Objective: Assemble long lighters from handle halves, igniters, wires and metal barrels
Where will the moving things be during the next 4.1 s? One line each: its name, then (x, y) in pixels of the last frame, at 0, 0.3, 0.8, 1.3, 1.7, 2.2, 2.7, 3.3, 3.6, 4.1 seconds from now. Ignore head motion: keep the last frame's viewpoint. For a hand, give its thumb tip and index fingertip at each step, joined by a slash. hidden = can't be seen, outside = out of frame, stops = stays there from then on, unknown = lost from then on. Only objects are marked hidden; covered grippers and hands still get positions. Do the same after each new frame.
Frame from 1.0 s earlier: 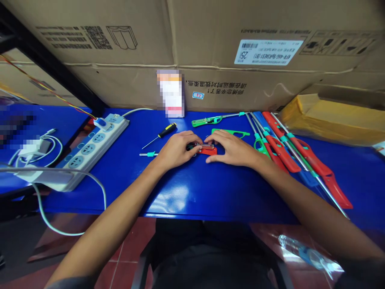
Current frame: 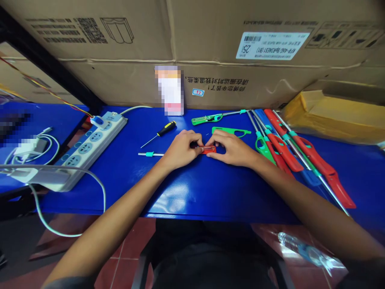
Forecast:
red lighter handle half with igniter and wires: (202, 149) (201, 150) (198, 148) (196, 148) (197, 148) (193, 147) stops
metal barrel with teal collar: (159, 155) (159, 155) (167, 154) (161, 150) (161, 151) (160, 148) stops
left hand: (201, 148)/(201, 151) (202, 147)/(201, 150) (178, 143)/(185, 142) (167, 153)/(168, 153) (167, 153)/(168, 152) (168, 151)/(168, 151) (165, 150)/(166, 150) (166, 150)/(168, 150) stops
right hand: (210, 153)/(209, 150) (209, 153)/(206, 149) (209, 153)/(205, 150) (211, 152)/(206, 148) (206, 156)/(202, 144) (188, 151)/(187, 152) (192, 152)/(186, 148) (191, 152)/(186, 149) (190, 152)/(184, 149) (188, 150)/(183, 151)

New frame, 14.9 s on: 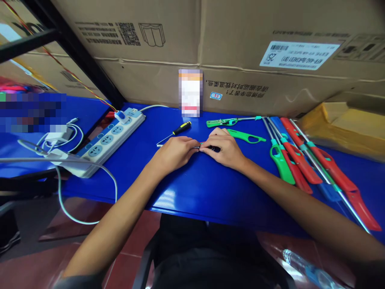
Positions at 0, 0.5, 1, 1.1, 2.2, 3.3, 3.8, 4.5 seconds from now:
left hand: (196, 149)/(198, 150) (192, 147)/(202, 147) (189, 144)/(195, 143) (189, 143)/(196, 141) (191, 142)/(197, 142) stops
right hand: (200, 148)/(200, 151) (200, 148)/(203, 147) (205, 148)/(203, 144) (208, 147)/(204, 141) (208, 147)/(202, 144) (210, 144)/(210, 147) (211, 148)/(204, 146) (216, 144)/(210, 146)

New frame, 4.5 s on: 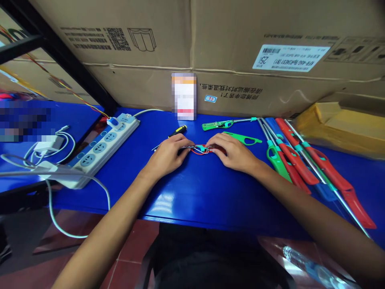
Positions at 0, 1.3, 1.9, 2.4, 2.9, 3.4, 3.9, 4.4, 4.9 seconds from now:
right hand: (213, 148)/(206, 150) (214, 151)/(200, 150) (215, 152)/(200, 152) (214, 151)/(199, 149) (213, 150)/(201, 150) (213, 151)/(201, 151) (213, 150)/(203, 148) (223, 145)/(214, 145) (220, 147)/(213, 150)

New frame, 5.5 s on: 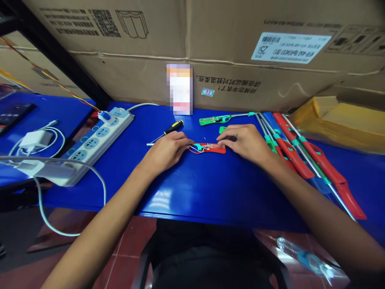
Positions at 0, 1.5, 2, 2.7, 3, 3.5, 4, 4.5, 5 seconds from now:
metal barrel with teal collar: (168, 144) (169, 145) (169, 144) (169, 145) (169, 145) (170, 144) (170, 143) (174, 137) (179, 140)
right hand: (217, 142)/(215, 143) (218, 145)/(212, 146) (215, 146)/(208, 144) (214, 147)/(208, 148) (215, 146)/(208, 148) (216, 145)/(206, 144) (216, 146)/(207, 147) (216, 145)/(208, 145) (215, 142)/(210, 143)

